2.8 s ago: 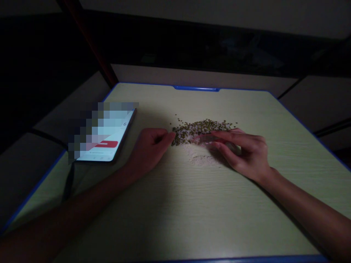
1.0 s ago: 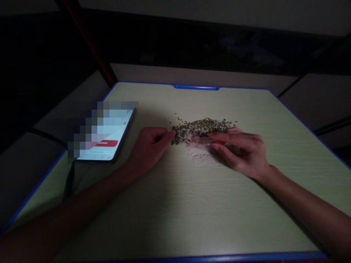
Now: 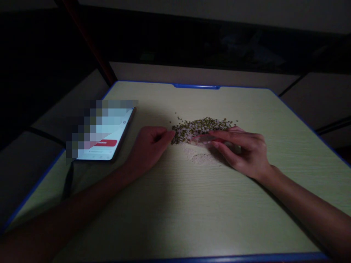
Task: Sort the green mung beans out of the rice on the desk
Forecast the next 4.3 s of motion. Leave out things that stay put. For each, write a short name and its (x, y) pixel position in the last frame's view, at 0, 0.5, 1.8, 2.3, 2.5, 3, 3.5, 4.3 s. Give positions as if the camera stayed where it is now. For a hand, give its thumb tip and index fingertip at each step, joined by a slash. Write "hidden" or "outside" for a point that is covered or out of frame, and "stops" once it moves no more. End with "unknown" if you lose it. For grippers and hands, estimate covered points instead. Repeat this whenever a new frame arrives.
clear plastic protractor: (204, 139) (201, 139) (206, 127) (211, 126) (218, 127) (203, 141) (211, 136) (202, 137)
right hand: (214, 144)/(205, 136) (213, 144)/(203, 136) (215, 131)/(211, 119) (222, 128)/(223, 116) (226, 126)/(226, 116) (214, 136)/(211, 124) (218, 137)/(214, 129) (213, 140)/(206, 133)

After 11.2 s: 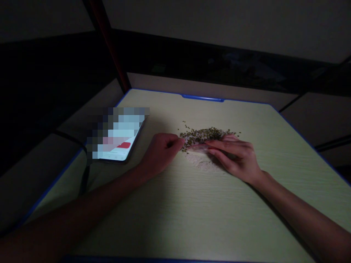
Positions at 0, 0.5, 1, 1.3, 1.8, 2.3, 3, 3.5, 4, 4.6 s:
left hand: (183, 140)/(172, 153) (183, 141)/(171, 154) (184, 141)/(171, 154) (184, 140)/(171, 153) (183, 140)/(170, 153) (184, 140)/(171, 153) (184, 141)/(172, 154) (181, 137)/(172, 152) (167, 125)/(161, 139) (166, 125)/(162, 140)

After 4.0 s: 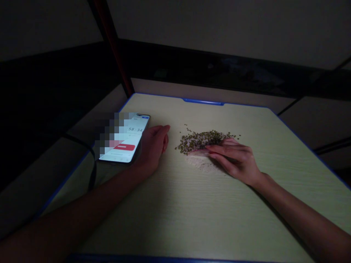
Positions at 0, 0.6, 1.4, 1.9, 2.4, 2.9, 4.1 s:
clear plastic protractor: (201, 152) (200, 153) (197, 153) (195, 152) (193, 153) (191, 167) (246, 159)
right hand: (212, 156)/(202, 149) (211, 158)/(202, 148) (208, 158)/(198, 150) (205, 157)/(197, 149) (204, 158)/(193, 149) (205, 167)/(194, 169) (257, 170)/(252, 156)

